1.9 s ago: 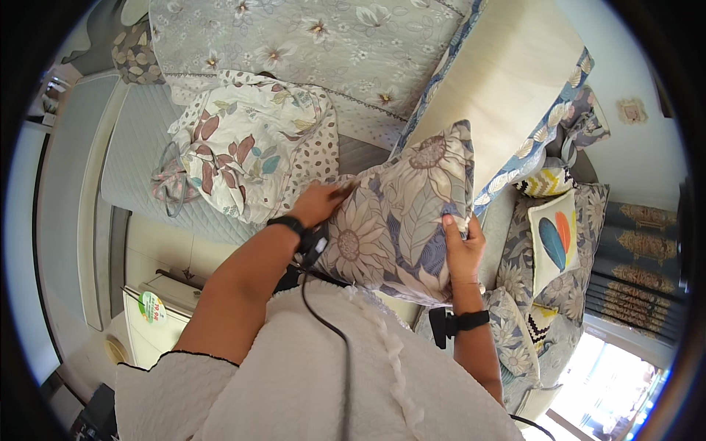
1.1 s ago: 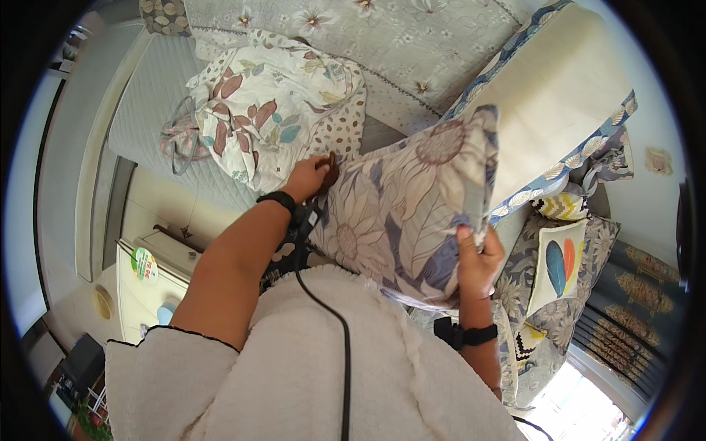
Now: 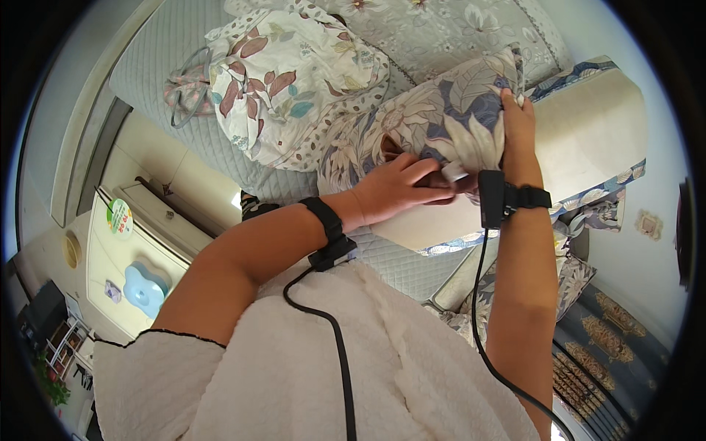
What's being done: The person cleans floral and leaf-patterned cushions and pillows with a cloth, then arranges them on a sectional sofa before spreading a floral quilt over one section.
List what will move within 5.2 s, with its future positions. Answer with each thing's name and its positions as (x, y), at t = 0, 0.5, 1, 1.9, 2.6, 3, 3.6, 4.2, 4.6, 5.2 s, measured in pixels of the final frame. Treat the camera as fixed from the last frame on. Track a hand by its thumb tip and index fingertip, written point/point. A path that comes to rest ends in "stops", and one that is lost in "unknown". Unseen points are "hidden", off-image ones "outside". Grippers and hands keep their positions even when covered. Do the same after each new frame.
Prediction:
sunflower-patterned pillow: (428, 130) (444, 159) (445, 171) (417, 187) (368, 29) (396, 49) (389, 73) (557, 45) (550, 52) (569, 116)
brown cleaning cloth: (414, 171) (349, 191) (394, 168) (346, 142) (481, 102) hidden hidden hidden hidden (621, 43)
left hand: (420, 195)/(446, 194) (344, 203)/(355, 195) (394, 178)/(401, 160) (345, 162)/(346, 142) (425, 112)/(479, 110) unknown
right hand: (504, 89)/(507, 91) (528, 154)/(526, 149) (530, 167)/(546, 142) (410, 139)/(423, 136) (484, 150)/(484, 137) (558, 224)/(547, 200) (530, 264)/(519, 242) (620, 284)/(612, 237) (606, 291)/(610, 250) (605, 265)/(606, 231)

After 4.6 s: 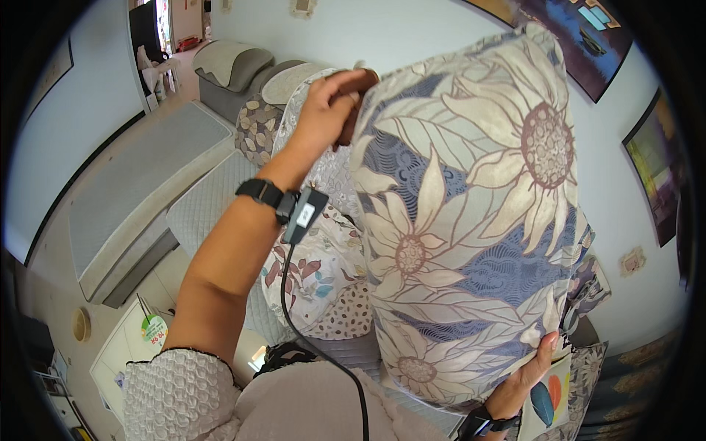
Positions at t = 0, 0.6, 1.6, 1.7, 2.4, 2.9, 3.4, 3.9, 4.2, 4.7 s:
sunflower-patterned pillow: (469, 220) (491, 251) (515, 219) (482, 228) (428, 264) (396, 298) (415, 293) (451, 247) (475, 251) (482, 256)
brown cleaning cloth: (353, 105) (446, 231) (392, 285) (374, 264) (324, 188) (367, 149) (310, 180) (408, 333) (362, 131) (404, 271)
left hand: (354, 98)/(362, 78) (434, 227)/(450, 199) (405, 269)/(410, 276) (389, 229)/(401, 235) (324, 163)/(326, 161) (377, 123)/(380, 121) (311, 165)/(313, 154) (390, 334)/(412, 333) (355, 133)/(359, 115) (407, 275)/(411, 257)
right hand: (554, 334)/(549, 310) (548, 321)/(544, 302) (567, 345)/(561, 317) (557, 354)/(550, 324) (520, 361)/(512, 345) (464, 359)/(466, 349) (492, 348)/(491, 339) (517, 309)/(513, 297) (546, 334)/(540, 316) (545, 318)/(541, 302)

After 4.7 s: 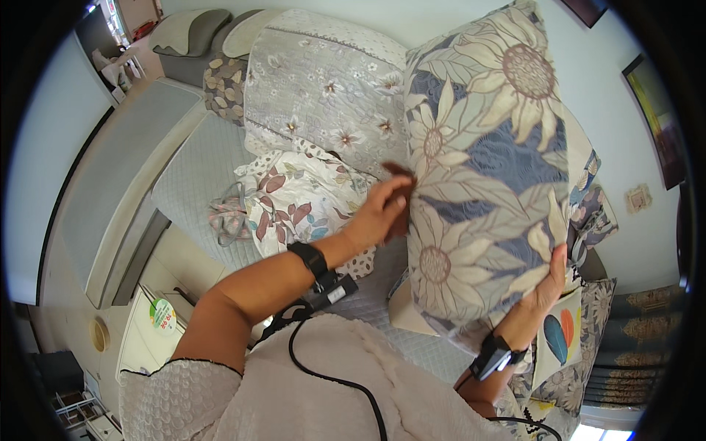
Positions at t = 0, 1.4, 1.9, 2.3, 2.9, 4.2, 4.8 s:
sunflower-patterned pillow: (485, 176) (405, 217) (391, 237) stops
brown cleaning cloth: (399, 198) (389, 296) (417, 288) (444, 322) (431, 337) (545, 327) (595, 373)
long blue leaf-patterned cushion: (580, 171) (580, 171) (580, 171) (580, 171) (547, 210) (626, 299) hidden
left hand: (403, 202)/(405, 181) (394, 287)/(399, 272) (400, 271)/(402, 259) (508, 178)/(509, 139) (553, 111)/(544, 93) (628, 193)/(633, 178) (625, 244)/(643, 267)
right hand: (561, 247)/(555, 230) (395, 289)/(390, 273) (436, 261)/(431, 262) (458, 314)/(463, 301) (455, 335)/(447, 332) (557, 324)/(559, 328) (566, 362)/(604, 356)

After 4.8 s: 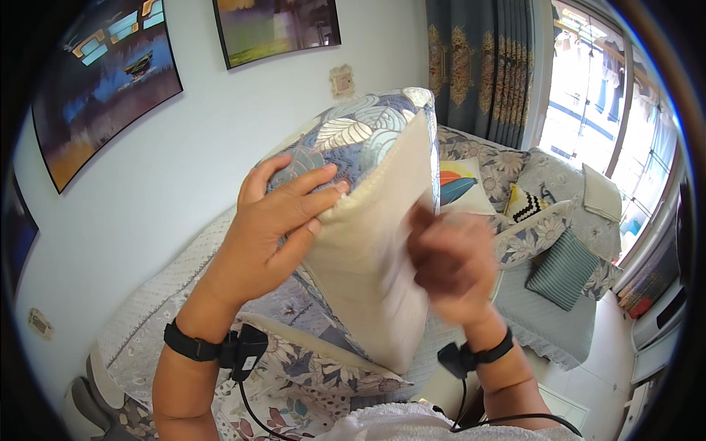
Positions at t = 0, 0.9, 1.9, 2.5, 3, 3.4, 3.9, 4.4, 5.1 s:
brown cleaning cloth: (430, 251) (399, 288) (624, 330) (557, 286) (440, 332) (435, 301) (408, 298) (430, 332) hidden
long blue leaf-patterned cushion: (364, 226) (483, 287) (510, 298) (498, 266) (332, 268) (269, 303) (253, 354) (298, 400) (334, 382)
left hand: (303, 222)/(331, 193) (467, 380)/(500, 346) (593, 350)/(601, 324) (488, 248)/(503, 213) (267, 213)/(246, 199) (155, 370)/(146, 355) outside outside outside
right hand: (408, 288)/(409, 250) (466, 296)/(400, 234) (636, 305)/(620, 298) (560, 281)/(561, 260) (449, 313)/(435, 303) (437, 290)/(428, 273) (383, 286)/(370, 270) (394, 329)/(370, 324) (387, 315)/(377, 314)

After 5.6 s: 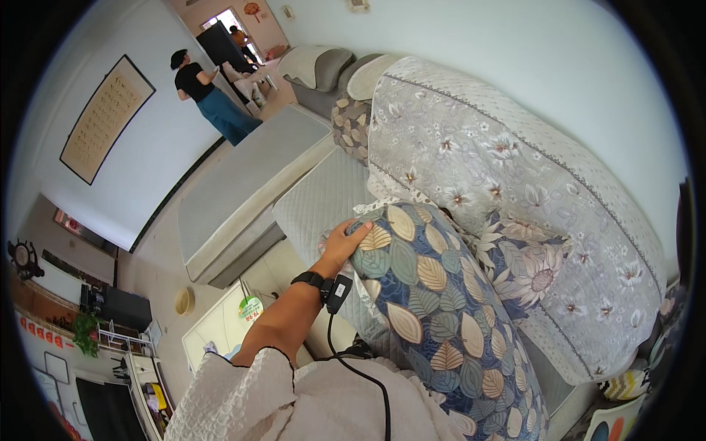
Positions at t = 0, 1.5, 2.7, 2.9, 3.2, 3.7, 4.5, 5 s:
brown cleaning cloth: hidden (370, 166) (299, 255) (300, 261) (295, 221) (314, 228) (364, 187) (362, 184)
long blue leaf-patterned cushion: (447, 320) (219, 211) (273, 173) (277, 173) (274, 160) (297, 145) (320, 145) (322, 145)
left hand: (365, 225)/(358, 224) (123, 268)/(128, 268) (265, 222)/(254, 222) (270, 213)/(258, 215) (271, 195)/(274, 204) (271, 157)/(278, 146) (307, 141)/(318, 126) (307, 140)/(320, 126)
right hand: (512, 387)/(512, 378) (356, 153)/(368, 158) (287, 233)/(301, 238) (296, 237)/(290, 256) (291, 206)/(310, 206) (321, 209)/(337, 208) (372, 167)/(395, 179) (369, 162)/(383, 180)

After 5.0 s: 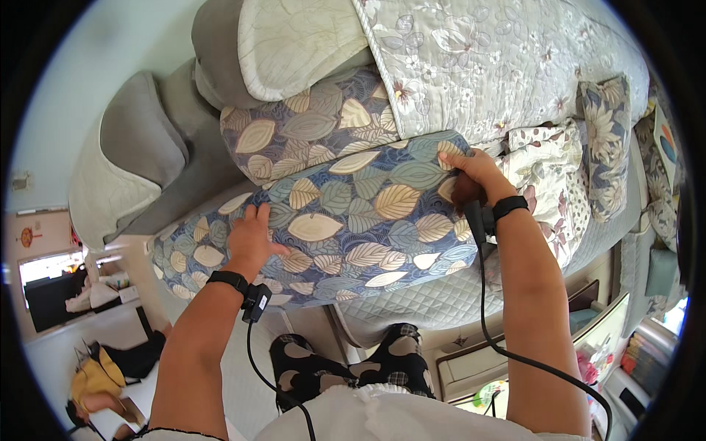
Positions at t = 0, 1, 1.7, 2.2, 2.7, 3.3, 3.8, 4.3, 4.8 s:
brown cleaning cloth: (467, 193) (504, 323) (477, 330) (279, 262) (271, 206) (223, 181) (229, 175) (218, 179) (209, 186)
long blue leaf-patterned cushion: (325, 226) (272, 306) (206, 302) (165, 247) (183, 236) (190, 232) (182, 236) (203, 231) (209, 223)
gray sofa headrest with cream cover: (127, 154) (127, 154) (127, 154) (127, 154) (127, 154) (142, 156) (133, 170) (139, 173) (141, 166)
left hand: (283, 252)/(265, 209) (190, 301)/(175, 292) (134, 312)/(141, 312) (108, 270)/(111, 263) (178, 251)/(154, 240) (188, 250)/(165, 245) (196, 250)/(173, 245) (211, 271)/(207, 275) (211, 270)/(225, 253)
right hand: (444, 157)/(463, 158) (516, 262)/(507, 271) (487, 258)/(483, 272) (259, 230)/(274, 207) (240, 184)/(270, 163) (202, 157)/(224, 138) (217, 143)/(221, 149) (199, 148)/(207, 155) (183, 144)/(195, 151)

